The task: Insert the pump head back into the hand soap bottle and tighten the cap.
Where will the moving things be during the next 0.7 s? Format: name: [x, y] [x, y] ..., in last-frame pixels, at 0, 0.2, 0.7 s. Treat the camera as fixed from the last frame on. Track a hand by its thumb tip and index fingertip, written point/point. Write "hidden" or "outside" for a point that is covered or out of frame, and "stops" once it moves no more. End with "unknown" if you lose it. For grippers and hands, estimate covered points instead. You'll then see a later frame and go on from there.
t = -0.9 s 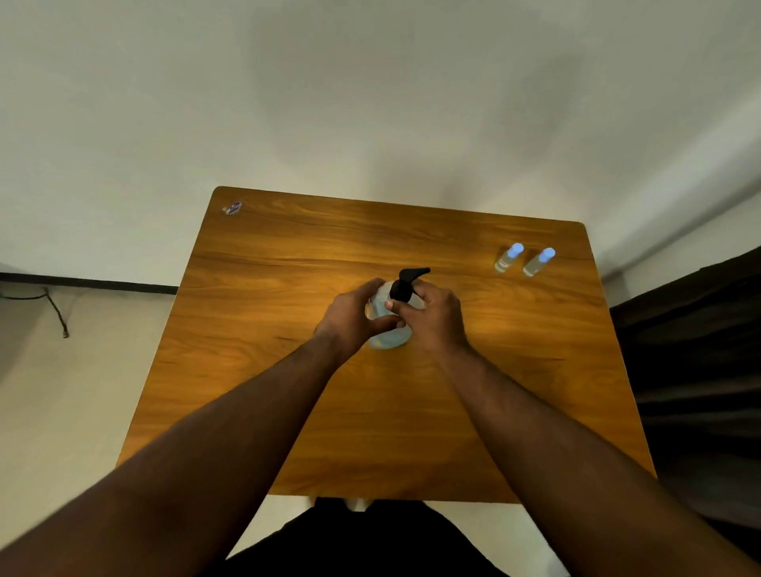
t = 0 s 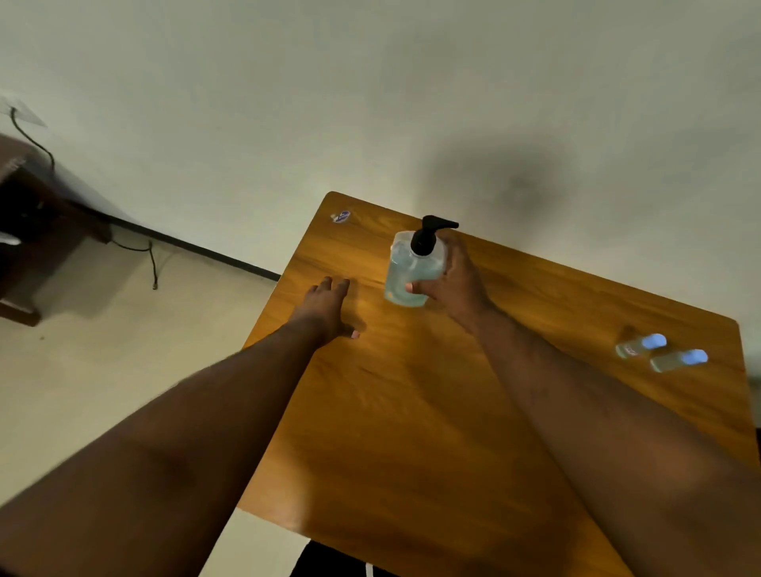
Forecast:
clear hand soap bottle with black pump: [414, 269] [398, 242] [390, 232]
left hand: [357, 336]/[345, 275] [352, 306]/[348, 251] [347, 300]/[347, 258]
right hand: [403, 286]/[431, 236] [388, 257]/[414, 215] [381, 249]/[412, 206]

